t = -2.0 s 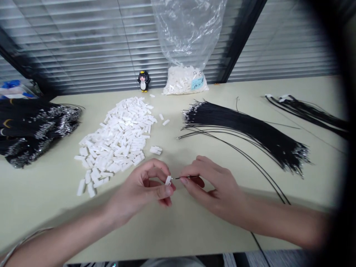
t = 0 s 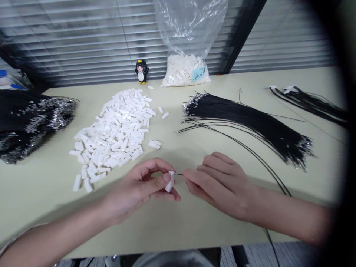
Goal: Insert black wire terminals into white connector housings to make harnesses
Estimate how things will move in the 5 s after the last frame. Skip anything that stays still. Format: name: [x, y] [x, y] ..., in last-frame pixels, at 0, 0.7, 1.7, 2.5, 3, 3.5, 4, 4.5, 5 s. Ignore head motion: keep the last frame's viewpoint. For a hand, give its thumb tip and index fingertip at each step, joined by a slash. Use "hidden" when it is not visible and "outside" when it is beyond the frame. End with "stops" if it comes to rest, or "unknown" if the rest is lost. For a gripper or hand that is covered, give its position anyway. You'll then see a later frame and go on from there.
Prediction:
white connector housing: [170, 182] [171, 184] [171, 181] [172, 180] [174, 185] [173, 186] [173, 189] [160, 164] [187, 219]
black wire: [180, 174] [178, 175] [234, 196] [188, 173] [256, 245] [257, 247] [260, 247] [247, 188] [191, 151]
black wire: [240, 144] [240, 144] [240, 135] [243, 149] [238, 147] [236, 148] [229, 148] [191, 168] [195, 137]
left hand: [171, 175]/[173, 174] [173, 175]/[173, 175] [172, 173]/[173, 173] [172, 175]/[172, 171] [173, 183]/[174, 177] [173, 183]/[174, 177] [174, 184]/[173, 182] [161, 166]/[166, 160] [184, 219]/[191, 201]
right hand: [189, 181]/[189, 179] [184, 176]/[185, 176] [190, 135]/[187, 137] [203, 188]/[201, 190] [194, 183]/[191, 182] [195, 183]/[190, 180] [190, 184]/[185, 182] [206, 169]/[204, 183] [205, 129]/[201, 129]

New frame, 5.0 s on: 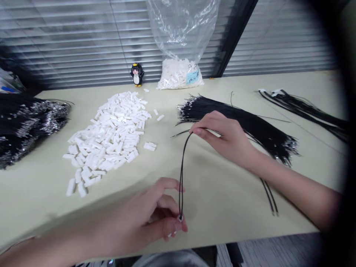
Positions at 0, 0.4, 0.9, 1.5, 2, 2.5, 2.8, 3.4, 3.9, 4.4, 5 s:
white connector housing: [180, 220] [169, 213] [159, 175] [162, 175] [162, 181] [164, 184] [164, 186] [165, 190] stops
black wire: [184, 152] [179, 137] [142, 128] [145, 129] [147, 131] [149, 132] [149, 131] [151, 133] [152, 133] [151, 134] [155, 137]
black wire: [188, 139] [186, 124] [156, 119] [161, 118] [160, 120] [161, 122] [161, 122] [162, 123] stops
pair of black wires: hidden [194, 128] [208, 131] [222, 134] [221, 145] [222, 145] [222, 146] [221, 145] [218, 145] [210, 148] [212, 148]
left hand: [177, 219]/[184, 201] [173, 205]/[183, 208] [162, 177]/[165, 164] [162, 182]/[168, 160] [168, 190]/[170, 169] [170, 194]/[172, 172] [170, 197]/[173, 174] [172, 205]/[176, 177] [170, 203]/[177, 176] stops
right hand: [197, 131]/[194, 131] [197, 113]/[192, 116] [175, 118]/[166, 117] [187, 135]/[185, 136] [178, 173]/[179, 175] [185, 177]/[178, 176] [186, 180]/[176, 178] [184, 189]/[175, 181] [182, 183]/[177, 184] [188, 183]/[177, 181] [184, 181]/[182, 189]

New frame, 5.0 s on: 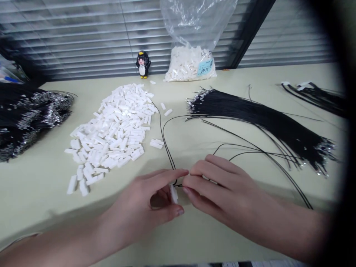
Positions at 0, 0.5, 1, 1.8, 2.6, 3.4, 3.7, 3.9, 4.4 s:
white connector housing: [174, 194] [174, 195] [169, 186] [178, 214] [163, 172] [171, 185] [174, 192] stops
black wire: [162, 133] [164, 133] [155, 128] [173, 139] hidden hidden hidden hidden hidden
black wire: [174, 117] [174, 117] [172, 118] [180, 120] hidden hidden hidden hidden hidden
pair of black wires: [231, 149] [228, 149] [232, 149] [212, 135] [128, 110] [157, 122] [162, 123] [165, 123] [170, 124]
pair of black wires: hidden hidden hidden hidden hidden [284, 225] [255, 173] stops
left hand: [179, 208]/[188, 176] [178, 208]/[188, 176] [175, 196]/[178, 163] [180, 224]/[196, 217] [162, 184]/[163, 147] [175, 195]/[178, 167] [176, 202]/[177, 165] [176, 203]/[178, 165] [179, 204]/[176, 162]
right hand: [197, 186]/[193, 194] [195, 187]/[190, 193] [189, 183]/[180, 178] [230, 119]/[211, 112] unknown

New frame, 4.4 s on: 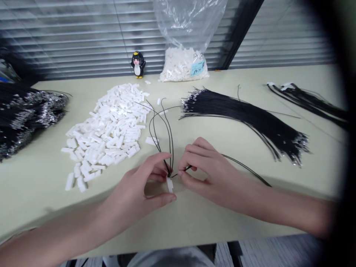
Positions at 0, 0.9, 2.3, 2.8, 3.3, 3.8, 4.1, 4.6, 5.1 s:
white connector housing: [170, 185] [171, 188] [171, 191] [171, 190] [171, 191] [171, 191] [170, 191] [172, 195] [175, 199]
pair of black wires: [164, 122] [175, 128] [185, 131] [186, 131] [186, 131] [185, 129] [180, 126] [187, 127] [195, 128]
pair of black wires: [238, 162] [236, 158] [255, 171] [244, 169] [244, 170] [231, 163] [186, 167] [201, 166] [201, 170]
left hand: [173, 195]/[170, 157] [175, 199]/[173, 162] [176, 201]/[172, 163] [174, 202]/[173, 164] [174, 202]/[174, 165] [172, 202]/[173, 167] [173, 201]/[168, 165] unknown
right hand: [184, 170]/[186, 176] [187, 177]/[180, 177] [197, 179]/[182, 180] [188, 184]/[188, 187] [187, 182]/[189, 187] [182, 184]/[180, 184] [194, 157]/[182, 153] [194, 157]/[191, 146] [201, 153]/[179, 148]

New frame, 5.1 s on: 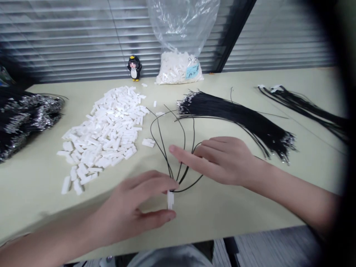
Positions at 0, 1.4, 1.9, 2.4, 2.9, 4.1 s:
white connector housing: [171, 200] [170, 187] [172, 183] [175, 180] stops
left hand: [168, 212]/[180, 195] [159, 183]/[172, 182] [162, 185]/[171, 183] [166, 182]/[173, 184] [168, 182]/[172, 188] [168, 182]/[172, 187]

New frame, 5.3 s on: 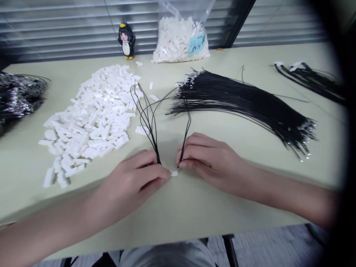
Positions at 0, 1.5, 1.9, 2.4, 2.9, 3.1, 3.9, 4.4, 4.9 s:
pair of black wires: [189, 121] [181, 124] stops
right hand: [185, 160]/[182, 167] [183, 167]/[179, 172] [181, 167]/[177, 170] [181, 175]/[183, 171] [182, 176]/[180, 173] [181, 176]/[182, 172] [183, 170]/[183, 169] [184, 173]/[184, 171] [184, 177]/[182, 174]

